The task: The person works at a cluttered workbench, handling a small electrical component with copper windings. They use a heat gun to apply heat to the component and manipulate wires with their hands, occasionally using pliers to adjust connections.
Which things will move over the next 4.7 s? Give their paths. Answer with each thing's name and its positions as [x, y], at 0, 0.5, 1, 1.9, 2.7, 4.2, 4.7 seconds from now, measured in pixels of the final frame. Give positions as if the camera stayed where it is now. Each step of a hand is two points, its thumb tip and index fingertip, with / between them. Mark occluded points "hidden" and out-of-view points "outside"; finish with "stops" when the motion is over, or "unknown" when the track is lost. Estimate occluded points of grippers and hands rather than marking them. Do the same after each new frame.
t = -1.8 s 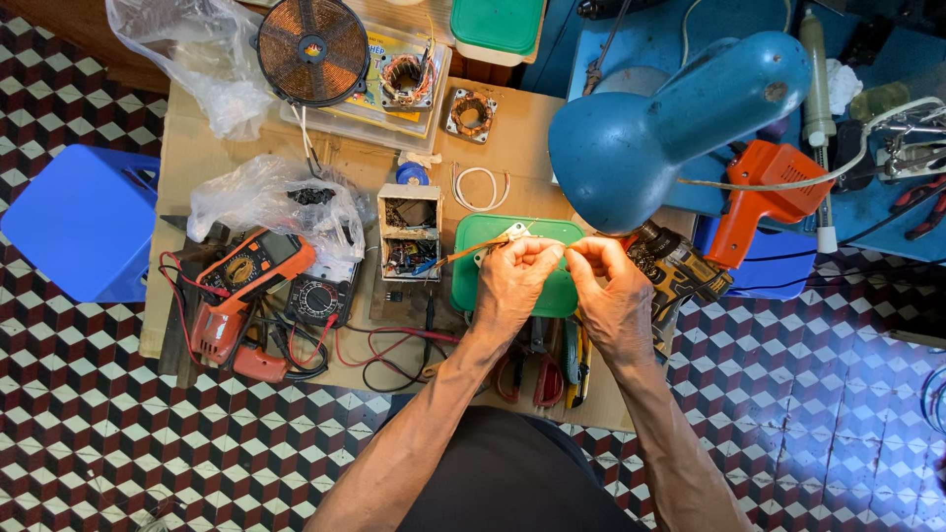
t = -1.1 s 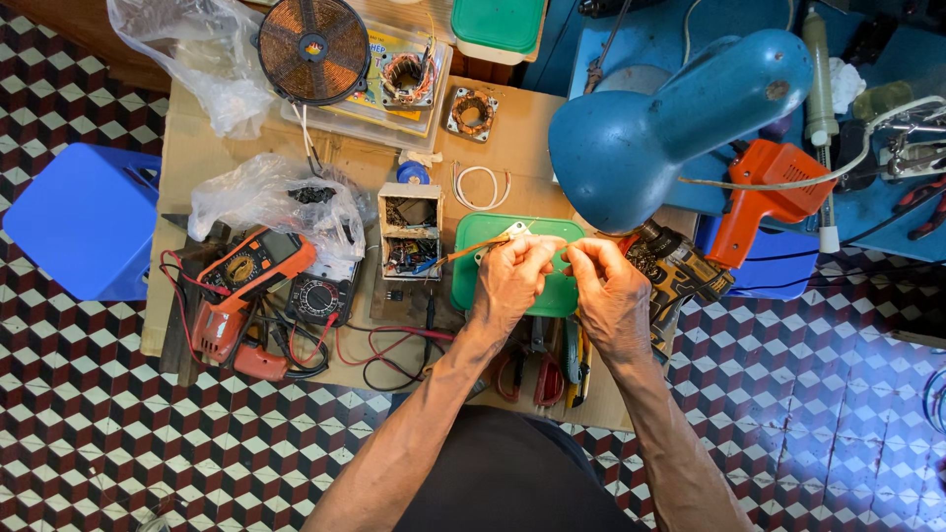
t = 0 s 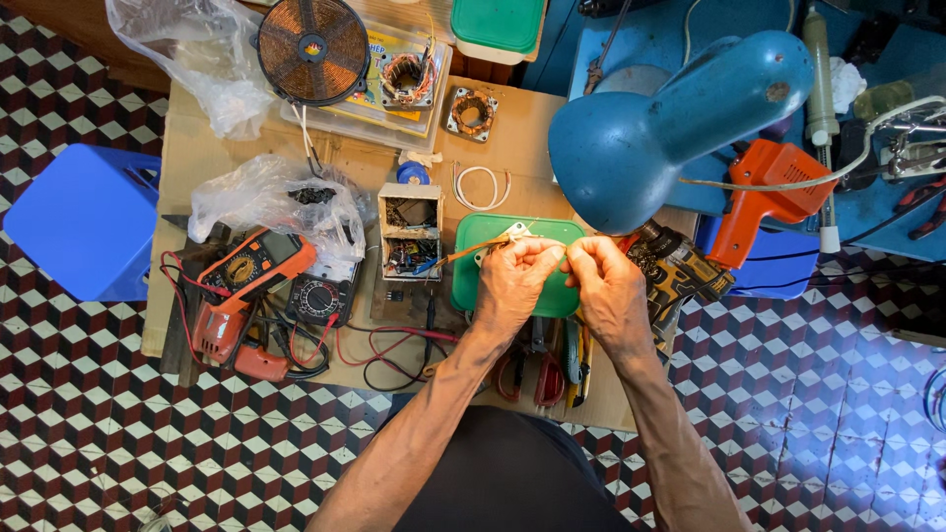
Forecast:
right hand: [574, 251]/[566, 258] [571, 251]/[572, 245] [574, 252]/[571, 251] [575, 246]/[567, 256] [574, 250]/[578, 246] [571, 253]/[580, 233] [577, 245]/[570, 249]

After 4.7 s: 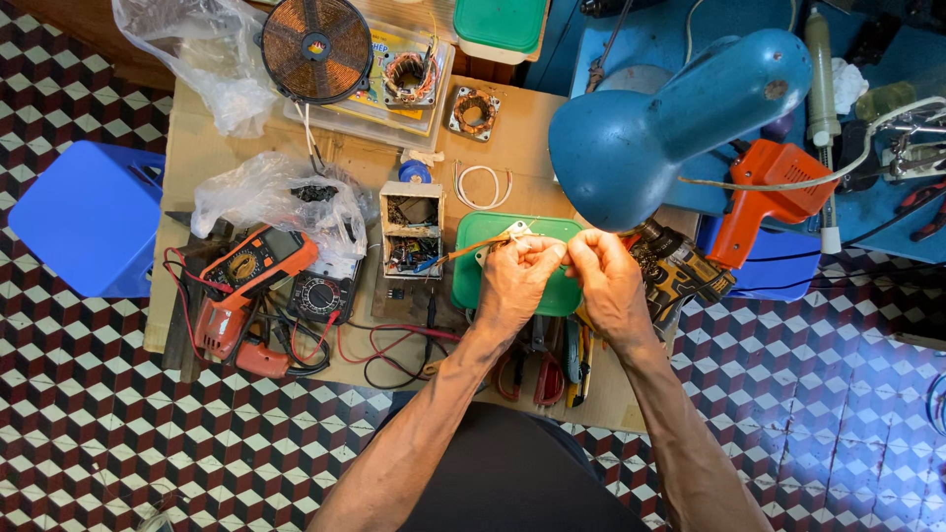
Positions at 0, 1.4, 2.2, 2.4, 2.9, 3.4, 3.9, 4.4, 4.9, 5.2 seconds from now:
copper-wound motor stator: [511, 250] [526, 288] [506, 275] [508, 269] [510, 269] [510, 270] [521, 278] [523, 270] stops
red-handled scissors: [528, 368] [528, 368] [528, 368] [528, 368] [528, 368] [528, 368] [528, 368] [537, 366] [560, 473] [508, 366]
short white insulating sleeve: hidden [522, 250] [493, 211] [498, 294] hidden hidden hidden [518, 264] [518, 207] [501, 201]
left hand: [559, 251]/[561, 250] [502, 286]/[517, 254] [517, 230]/[514, 233] [521, 260]/[505, 256] [512, 248]/[506, 238] [508, 249]/[502, 233] [515, 249]/[511, 245] [503, 335]/[518, 231] [525, 238]/[517, 236] [519, 228]/[515, 230]
right hand: [577, 245]/[570, 249] [630, 401]/[660, 379] [596, 261]/[581, 251] [575, 245]/[571, 229] [540, 251]/[536, 240] [555, 251]/[555, 233] [570, 382]/[567, 380] [505, 385]/[552, 374] [514, 480]/[529, 468] [504, 377]/[472, 387]

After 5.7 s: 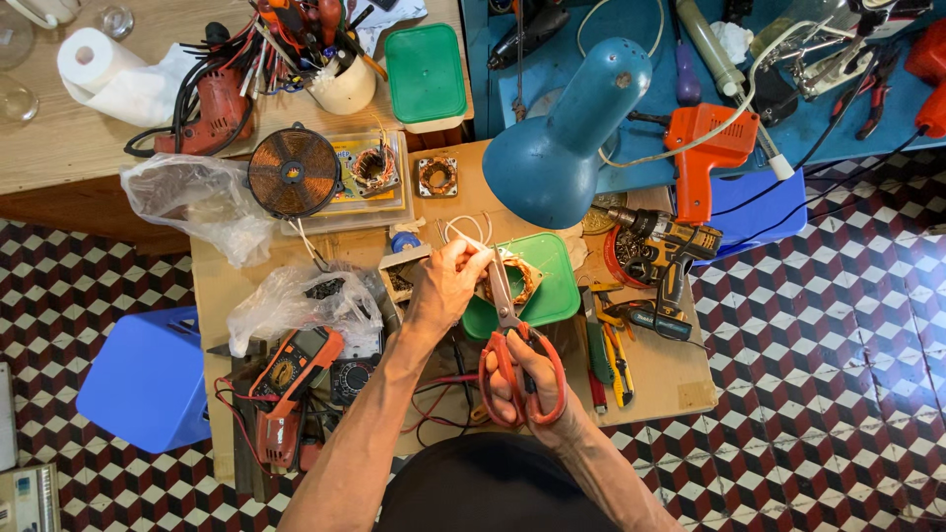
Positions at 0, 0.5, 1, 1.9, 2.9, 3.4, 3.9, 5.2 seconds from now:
red-handled scissors: [511, 331] [547, 417] [566, 389] [557, 379] stops
short white insulating sleeve: [476, 244] [418, 247] [492, 273] hidden hidden hidden hidden hidden
left hand: [484, 254]/[485, 255] [441, 259]/[439, 261] [489, 280]/[487, 274] [503, 254]/[500, 248] [504, 253]/[497, 253] [512, 256]/[505, 250] [512, 255]/[508, 250] [518, 257]/[515, 252]
right hand: [516, 336]/[493, 363] [536, 448]/[543, 440] [552, 418]/[564, 400] [522, 244]/[526, 254] [558, 260]/[553, 261] [526, 259]/[527, 258] [563, 246]/[538, 260] [527, 265]/[528, 267]

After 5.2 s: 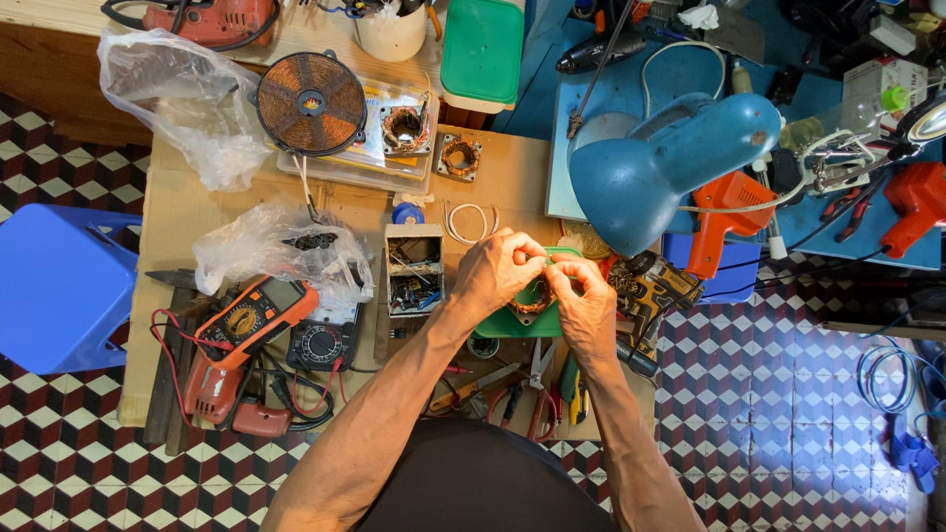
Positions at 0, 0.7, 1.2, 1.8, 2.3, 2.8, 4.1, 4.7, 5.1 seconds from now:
right hand: [551, 272]/[549, 274] [556, 271]/[549, 275] [563, 271]/[555, 265] [556, 274]/[549, 275] [555, 276]/[549, 279] [553, 276]/[547, 279] [556, 249]/[556, 267] [568, 260]/[565, 253] [555, 269]/[557, 258]

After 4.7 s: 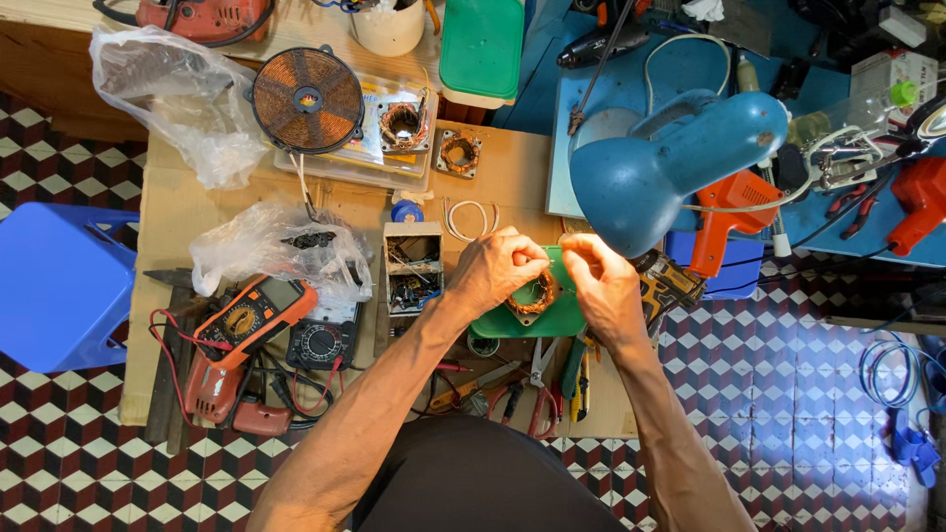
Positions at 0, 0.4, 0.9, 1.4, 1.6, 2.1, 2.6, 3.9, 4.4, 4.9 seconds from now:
right hand: [567, 259]/[564, 252] [553, 269]/[555, 257] [556, 265]/[551, 268] [565, 271]/[566, 256] [558, 276]/[559, 258] [557, 272]/[558, 262] [568, 252]/[562, 258] [557, 265]/[554, 273] [558, 268]/[558, 258] [550, 259]/[550, 261]

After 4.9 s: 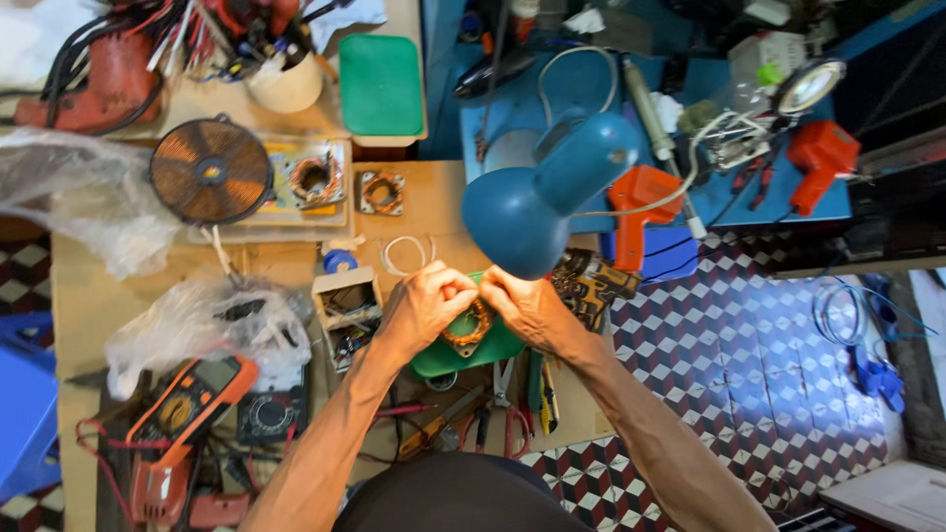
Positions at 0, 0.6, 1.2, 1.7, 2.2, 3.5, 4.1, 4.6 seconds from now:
orange soldering gun: [641, 204] [641, 204] [674, 253] [710, 363] [683, 365] [727, 400] [764, 370] [737, 274]
small round flux tin: [440, 380] [440, 380] [440, 380] [440, 380] [440, 380] [583, 292] [617, 234] [631, 214]
left hand: [471, 295]/[468, 290] [476, 303]/[469, 289] [454, 387]/[454, 382] [454, 353]/[461, 384] [408, 353]/[427, 390] [585, 304]/[583, 261] [619, 253]/[628, 210] [628, 384]/[613, 334]
right hand: [487, 288]/[490, 289] [656, 252]/[660, 259] [634, 253]/[622, 260] [646, 357]/[638, 356] [614, 364]/[616, 351] [647, 395]/[652, 378] [676, 365]/[680, 358] [668, 274]/[659, 273]

